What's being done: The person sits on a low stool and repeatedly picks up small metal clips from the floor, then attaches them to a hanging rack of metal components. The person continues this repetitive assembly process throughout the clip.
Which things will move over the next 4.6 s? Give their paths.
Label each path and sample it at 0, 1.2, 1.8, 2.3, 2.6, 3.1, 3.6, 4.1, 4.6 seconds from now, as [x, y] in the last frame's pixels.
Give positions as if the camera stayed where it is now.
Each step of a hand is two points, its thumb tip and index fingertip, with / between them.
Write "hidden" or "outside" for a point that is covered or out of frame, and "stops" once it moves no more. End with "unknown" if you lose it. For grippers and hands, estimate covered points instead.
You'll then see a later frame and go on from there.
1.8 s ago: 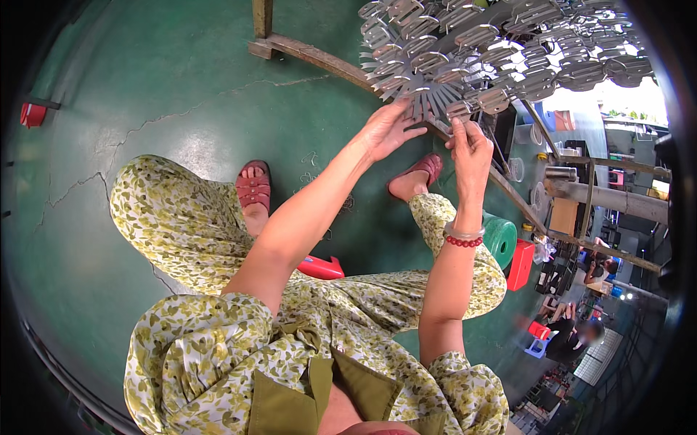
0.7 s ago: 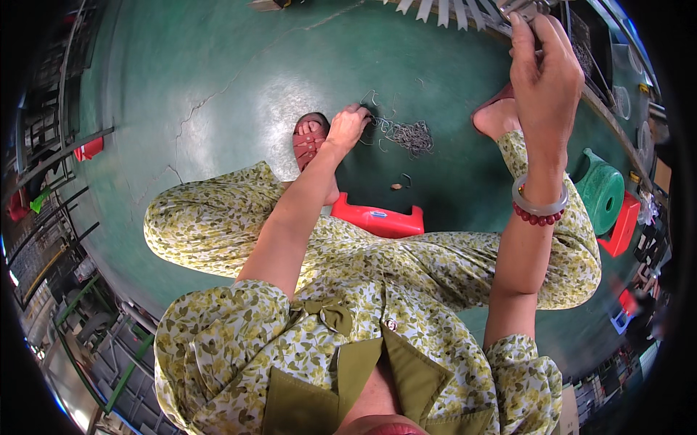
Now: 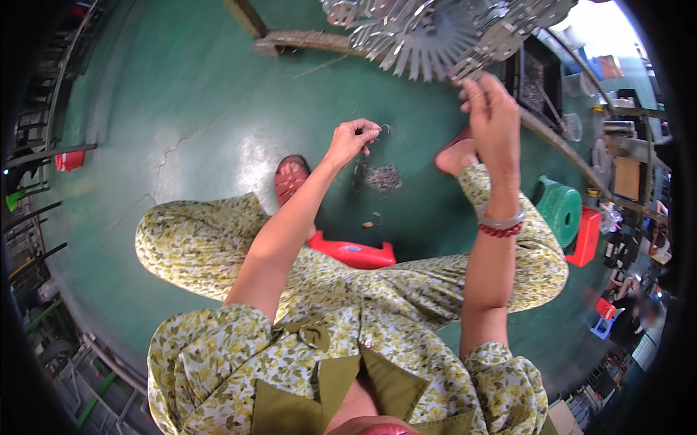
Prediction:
hanging rack of metal buckles: [430, 30] [430, 30] outside outside [468, 6] [455, 25] stops
slotted metal buckle: [466, 71] [477, 88] [481, 64] [455, 90] [464, 91] [479, 92] [484, 82] [487, 85] [479, 93]
small wire clip: [384, 129] [461, 108] [455, 100] [447, 92] hidden hidden hidden hidden hidden
small wire clip: [377, 216] [377, 216] [377, 216] [377, 216] [377, 216] [377, 216] [388, 201] [410, 171] [458, 101]
left hand: [377, 132]/[377, 131] [443, 113]/[450, 111] [431, 64]/[444, 72] [435, 98]/[440, 104] [405, 143]/[406, 148] [374, 214]/[374, 207] [378, 217]/[381, 209] [436, 137]/[438, 135] [456, 104]/[461, 100]
right hand: [466, 84]/[469, 87] [473, 102]/[478, 99] [472, 75]/[478, 69] [464, 94]/[468, 100] [467, 99]/[475, 97] [480, 93]/[491, 102] [489, 93]/[487, 86] [488, 95]/[486, 101] [484, 105]/[483, 109]

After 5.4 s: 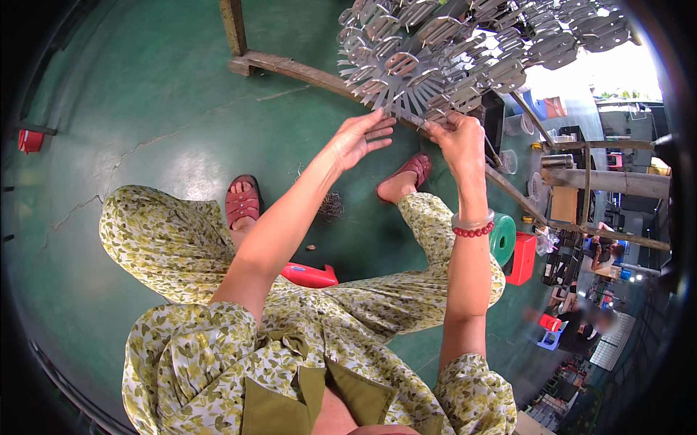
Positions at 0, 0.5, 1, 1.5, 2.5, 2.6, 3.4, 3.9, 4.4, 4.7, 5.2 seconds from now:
hanging rack of metal buckles: [446, 52] [469, 31] [476, 37] [479, 41] [454, 24] [460, 23] outside [444, 24] [431, 46] [431, 53] [382, 99]
slotted metal buckle: [438, 115] [448, 106] [449, 115] [446, 119] hidden hidden hidden hidden hidden hidden hidden
left hand: [378, 110]/[388, 115] [402, 102]/[412, 108] [403, 110]/[413, 116] [402, 118]/[411, 123] [386, 117]/[395, 118] [389, 118]/[395, 111] [384, 114]/[389, 99] [398, 113]/[392, 95] [408, 113]/[403, 98] [401, 118]/[404, 99] [328, 146]/[326, 143]
right hand: [429, 126]/[435, 122] [436, 117]/[444, 115] [438, 125]/[445, 122] [434, 131]/[442, 127] [426, 120]/[426, 124] [425, 121]/[425, 122] [481, 77]/[487, 73] [402, 135]/[414, 119] [437, 121]/[437, 118] [440, 119]/[441, 118] [426, 117]/[436, 110]

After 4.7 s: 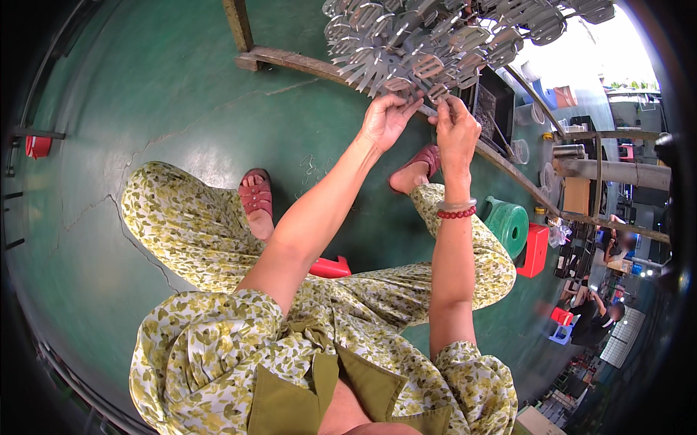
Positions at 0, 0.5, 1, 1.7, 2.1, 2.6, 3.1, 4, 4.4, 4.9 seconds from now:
hanging rack of metal buckles: [430, 38] [385, 82] [385, 82] [385, 82] [385, 82] [385, 82] [385, 82] [385, 82] [385, 82] [424, 34]
slotted metal buckle: [438, 94] [434, 91] [431, 88] [426, 94] [427, 92] [428, 98] [428, 104] [429, 115] [428, 122] [438, 94]
small wire clip: hidden hidden hidden hidden hidden hidden [299, 196] [418, 119] [416, 128] hidden
left hand: [403, 100]/[407, 82] [335, 129]/[333, 126] [286, 157]/[284, 156] [304, 179]/[303, 174] [285, 153]/[284, 150] [291, 190]/[289, 186] [293, 201]/[293, 197] [414, 121]/[419, 118] [412, 130]/[414, 131] [388, 92]/[398, 91]
right hand: [441, 101]/[442, 100] [428, 99]/[438, 93] [427, 98]/[436, 91] [426, 109]/[430, 102] [425, 104]/[433, 95] [427, 102]/[432, 104] [425, 99]/[432, 103] [435, 119]/[432, 119] [430, 128]/[433, 125] [432, 102]/[436, 101]

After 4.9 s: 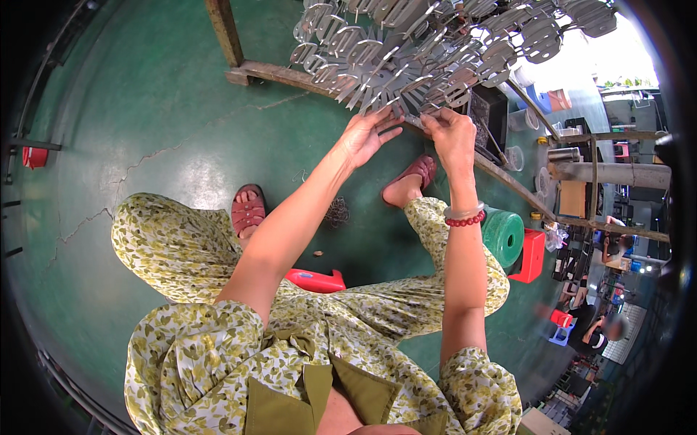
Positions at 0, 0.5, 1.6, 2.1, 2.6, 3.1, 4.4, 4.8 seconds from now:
hanging rack of metal buckles: [419, 52] [406, 86] [406, 86] [406, 86] [406, 86] [406, 86] [446, 26] [435, 28]
slotted metal buckle: [431, 110] [421, 115] hidden [417, 129] [419, 131] [415, 137] [437, 98] [431, 102]
small wire clip: hidden hidden hidden [393, 131] [406, 127] [403, 142] hidden hidden
left hand: [384, 108]/[393, 107] [397, 124]/[406, 127] [303, 211]/[308, 209] [389, 132]/[391, 136] [404, 128]/[405, 129] [402, 144]/[403, 144] [399, 102]/[408, 104] [396, 107]/[405, 108]
right hand: [426, 118]/[429, 117] [414, 124]/[418, 122] [423, 124]/[424, 128] [419, 135]/[421, 135] [422, 138]/[424, 136] [419, 147]/[420, 142] [427, 107]/[434, 106] [424, 109]/[431, 109]

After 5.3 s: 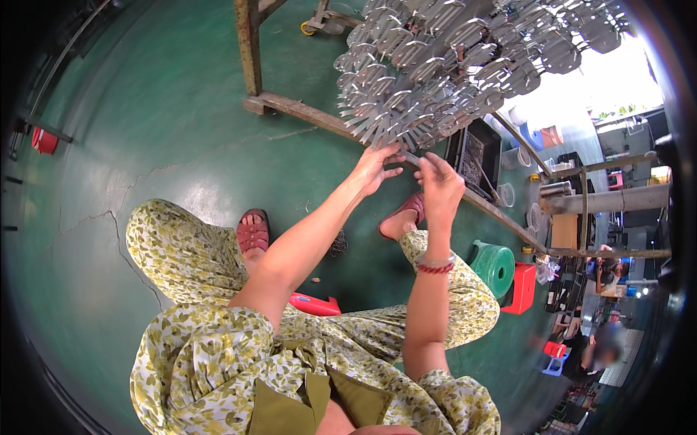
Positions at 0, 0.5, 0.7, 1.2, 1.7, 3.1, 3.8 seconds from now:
hanging rack of metal buckles: [441, 65] [437, 73] [431, 87] [436, 99] [403, 133] stops
slotted metal buckle: hidden hidden [408, 148] [422, 154] [410, 144] [420, 174] [417, 175]
small wire clip: hidden hidden hidden hidden [312, 212] [410, 178] [406, 180]
left hand: [396, 146]/[399, 140] [366, 152]/[378, 139] [365, 141]/[381, 138] [371, 148]/[383, 141] [310, 212]/[312, 209] [405, 176]/[409, 174] [404, 180]/[406, 180]
right hand: [418, 158]/[424, 152] [394, 142]/[396, 150] [406, 156]/[406, 162] [420, 156]/[421, 164] [408, 153]/[412, 156] [420, 180]/[421, 184] [420, 182]/[422, 181]

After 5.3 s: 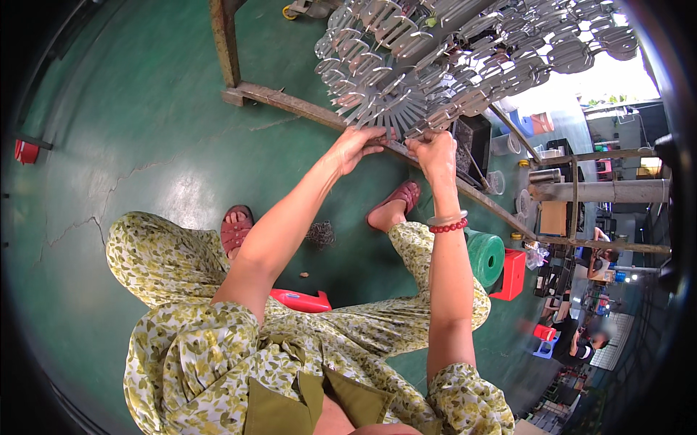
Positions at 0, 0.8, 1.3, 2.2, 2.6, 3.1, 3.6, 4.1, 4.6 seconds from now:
hanging rack of metal buckles: [436, 60] [439, 67] [424, 42] [430, 6] [422, 51] [421, 62] [432, 84] [400, 123] hidden
slotted metal buckle: hidden hidden hidden hidden hidden [383, 125] [411, 139] [413, 134] hidden
left hand: [382, 128]/[390, 130] [380, 135]/[387, 133] [374, 138]/[380, 127] [366, 135]/[372, 126] [320, 120]/[338, 111] [336, 114]/[345, 99] [342, 122]/[347, 105] [335, 156]/[337, 143] [296, 212]/[296, 208]
right hand: [410, 141]/[414, 140] [408, 144]/[410, 144] [404, 141]/[405, 141] [464, 107]/[471, 102] [398, 152]/[412, 134] [383, 131]/[386, 135] [408, 147]/[408, 156] [407, 142]/[413, 146] [410, 140]/[412, 146]

